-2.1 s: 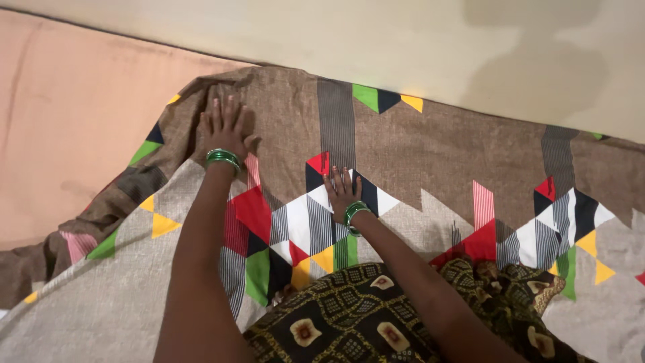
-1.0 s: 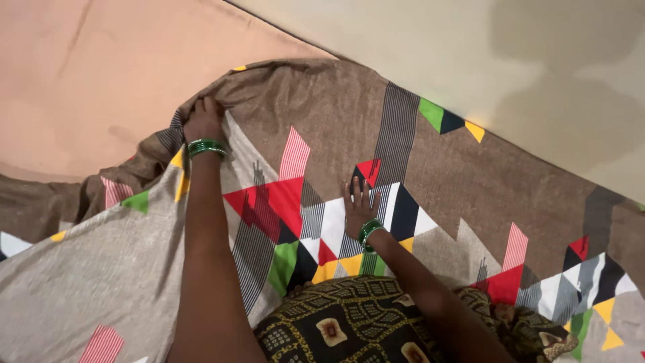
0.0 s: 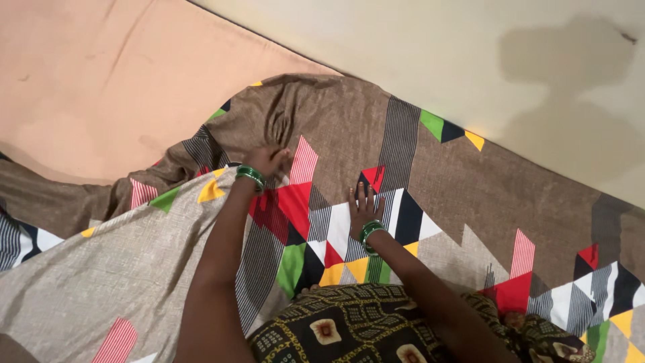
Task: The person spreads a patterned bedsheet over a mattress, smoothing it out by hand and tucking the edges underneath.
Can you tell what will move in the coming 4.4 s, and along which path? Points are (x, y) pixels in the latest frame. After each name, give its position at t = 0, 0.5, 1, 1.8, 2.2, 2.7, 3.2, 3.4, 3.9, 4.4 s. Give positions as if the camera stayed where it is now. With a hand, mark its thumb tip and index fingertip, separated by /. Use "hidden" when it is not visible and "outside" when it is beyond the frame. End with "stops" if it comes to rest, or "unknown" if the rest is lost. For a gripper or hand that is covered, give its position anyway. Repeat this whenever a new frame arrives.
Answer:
patterned brown and grey bedsheet: (287, 207) (290, 204) (287, 209) (274, 207) (279, 214) (296, 234) (302, 228) (306, 228) (299, 228) (297, 225)
left hand: (285, 153)/(280, 151) (270, 137)/(255, 117) (246, 124)/(219, 102) (235, 129)/(227, 121) (227, 132)/(205, 120) (245, 164)/(245, 164) (263, 187)/(261, 187) (282, 203)/(276, 201) (259, 184)/(244, 171) (260, 189)/(255, 184)
right hand: (357, 228)/(353, 189) (351, 224)/(345, 181) (326, 184)/(314, 151) (317, 188)/(310, 160) (320, 190)/(308, 160) (323, 196)/(314, 167) (329, 190)/(316, 166) (328, 187)/(320, 166) (332, 185)/(318, 169) (307, 206)/(306, 208)

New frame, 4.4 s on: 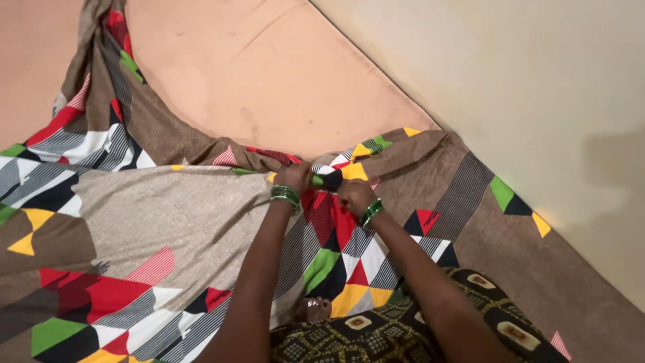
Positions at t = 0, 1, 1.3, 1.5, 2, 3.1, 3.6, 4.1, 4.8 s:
patterned brown and grey bedsheet: (331, 214) (335, 204) (334, 203) (333, 202) (332, 203) (330, 191) (343, 169) (340, 190) (320, 202)
left hand: (311, 171)/(309, 165) (314, 92)/(313, 68) (337, 90)/(311, 34) (332, 101)/(312, 60) (339, 134)/(326, 107) (325, 72)/(325, 71) (348, 8)/(346, 8) (348, 46)/(342, 34) (389, 176)/(388, 151)
right hand: (345, 200)/(344, 202) (408, 151)/(407, 135) (420, 139)/(415, 110) (415, 159)/(415, 131) (400, 172)/(408, 140) (383, 158)/(408, 119) (371, 160)/(404, 126) (367, 158)/(405, 125) (412, 136)/(415, 114)

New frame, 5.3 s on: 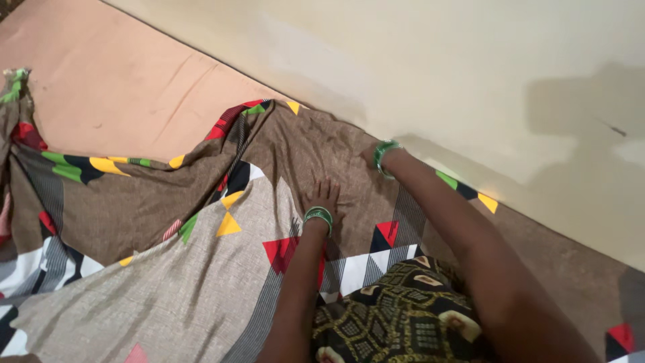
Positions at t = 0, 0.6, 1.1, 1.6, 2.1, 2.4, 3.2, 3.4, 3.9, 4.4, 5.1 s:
patterned brown and grey bedsheet: (282, 252) (278, 246) (278, 244) (278, 244) (280, 244) (278, 246) (274, 253) (307, 250) (304, 250) stops
left hand: (345, 216)/(337, 182) (348, 229)/(335, 179) (347, 228)/(334, 176) (347, 226)/(334, 175) (350, 227)/(334, 175) (347, 227)/(334, 176) (340, 225)/(333, 185) (315, 192)/(314, 187) (275, 207)/(261, 206) (254, 202)/(249, 201) (230, 201)/(212, 187)
right hand: (372, 170)/(364, 160) (385, 165)/(372, 146) (393, 171)/(378, 144) (409, 172)/(401, 148) (400, 180)/(379, 154) (396, 172)/(384, 143) (383, 203)/(362, 177) (376, 210)/(354, 184) (375, 212)/(347, 188) (371, 217)/(348, 190) (368, 209)/(347, 185)

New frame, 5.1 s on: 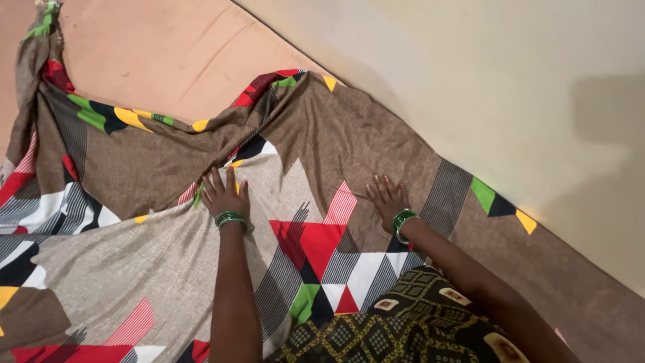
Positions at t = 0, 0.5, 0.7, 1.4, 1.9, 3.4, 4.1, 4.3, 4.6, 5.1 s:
patterned brown and grey bedsheet: (310, 242) (306, 242) (307, 240) (295, 231) (293, 230) (292, 228) (290, 238) (287, 237) (300, 233) (295, 233)
left hand: (246, 183)/(230, 167) (225, 176)/(206, 160) (229, 173)/(210, 156) (338, 197)/(324, 176) (340, 194)/(324, 173) (340, 191)/(321, 169) (332, 186)/(318, 168) (323, 169)/(317, 158) (368, 162)/(354, 140) (386, 148)/(379, 124)
right hand: (384, 213)/(367, 185) (386, 217)/(368, 185) (388, 216)/(369, 183) (367, 232)/(346, 202) (393, 174)/(377, 144) (390, 178)/(379, 145) (407, 168)/(402, 144) (413, 162)/(411, 138) (424, 162)/(418, 136) (433, 184)/(432, 153)

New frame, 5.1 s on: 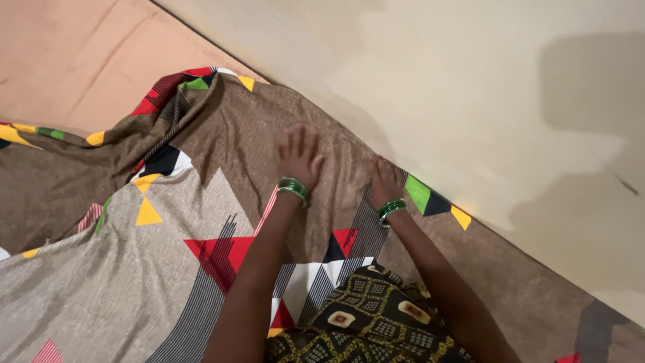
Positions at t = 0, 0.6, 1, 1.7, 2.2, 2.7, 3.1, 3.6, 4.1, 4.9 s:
patterned brown and grey bedsheet: (222, 256) (228, 251) (225, 248) (218, 247) (216, 259) (214, 261) (208, 260) (209, 259) (204, 258) (211, 258)
left hand: (320, 155)/(311, 130) (329, 138)/(321, 114) (329, 138)/(321, 111) (314, 159)/(309, 132) (280, 188)/(265, 164) (284, 200)/(269, 173) (264, 218)/(251, 191) (246, 211)/(217, 196) (249, 202)/(223, 181) (258, 212)/(235, 191)
right hand: (373, 189)/(370, 158) (371, 192)/(377, 155) (363, 182)/(351, 148) (361, 167)/(361, 143) (329, 195)/(315, 173) (345, 185)/(324, 152) (333, 185)/(336, 147) (328, 199)/(318, 162) (329, 196)/(313, 166) (301, 182)/(287, 147)

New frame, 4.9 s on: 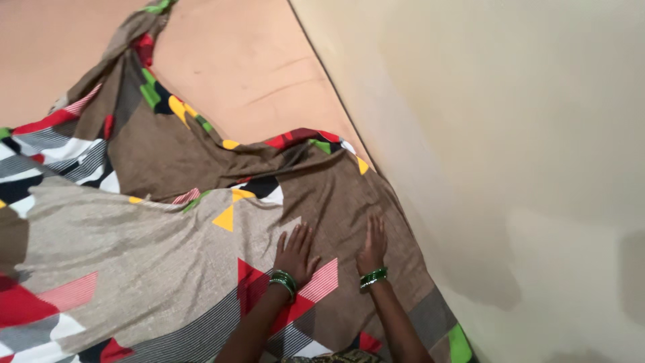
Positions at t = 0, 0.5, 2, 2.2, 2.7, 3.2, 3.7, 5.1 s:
patterned brown and grey bedsheet: (258, 272) (262, 263) (270, 268) (263, 279) (272, 315) (276, 316) (277, 315) (278, 320)
left hand: (318, 256)/(309, 227) (326, 251)/(319, 222) (327, 253)/(322, 225) (325, 259)/(318, 231) (307, 232)/(309, 206) (298, 225)/(301, 206) (287, 184)/(276, 172) (301, 129)/(304, 109)
right hand: (365, 250)/(371, 214) (359, 248)/(368, 213) (357, 240)/(364, 211) (348, 243)/(360, 209) (364, 249)/(374, 210) (344, 251)/(349, 224) (334, 283)/(346, 249) (327, 291)/(350, 259)

